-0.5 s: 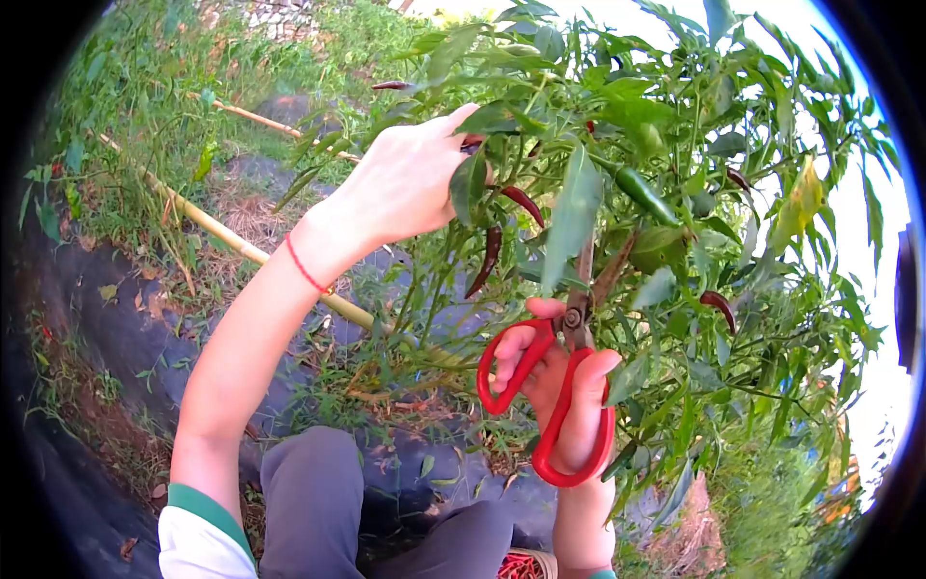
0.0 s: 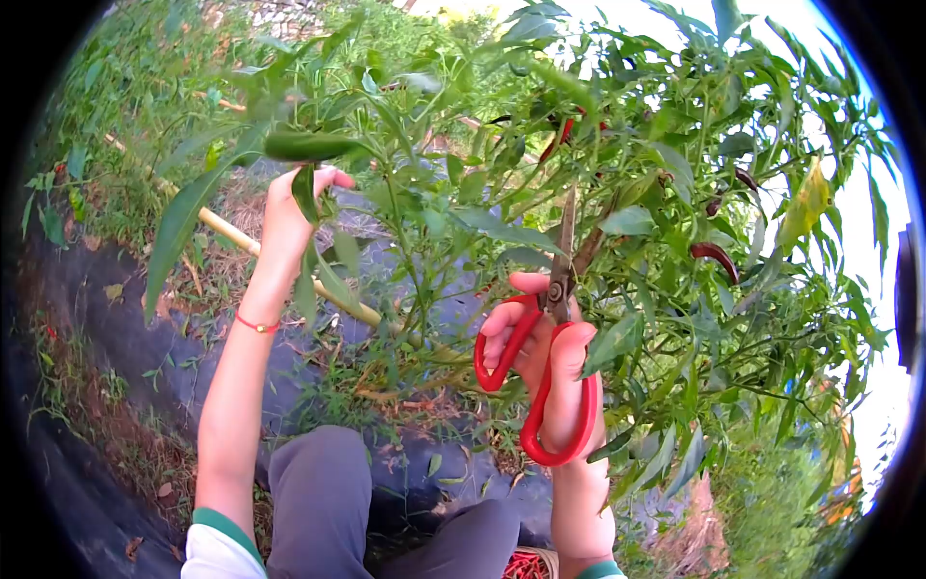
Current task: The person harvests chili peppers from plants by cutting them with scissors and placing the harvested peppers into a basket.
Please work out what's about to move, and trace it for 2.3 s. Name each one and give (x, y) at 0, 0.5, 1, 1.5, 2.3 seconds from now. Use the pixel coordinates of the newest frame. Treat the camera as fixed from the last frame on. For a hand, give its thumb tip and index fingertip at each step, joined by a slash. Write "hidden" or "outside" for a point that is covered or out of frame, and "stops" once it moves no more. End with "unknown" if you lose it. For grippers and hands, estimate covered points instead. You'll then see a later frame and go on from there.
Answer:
red-handled scissors: (557, 301) (333, 357) (307, 358) (280, 320) (276, 317)
dark red chili pepper: hidden (251, 214) (214, 256) (205, 293) (217, 349)
left hand: (337, 170)/(342, 189) (283, 222)/(290, 220) (246, 252)/(251, 247) (229, 261)/(237, 253) (234, 314)/(240, 294)
right hand: (588, 324)/(515, 281) (333, 353)/(305, 357) (292, 356)/(285, 359) (287, 352)/(286, 351) (274, 365)/(278, 347)

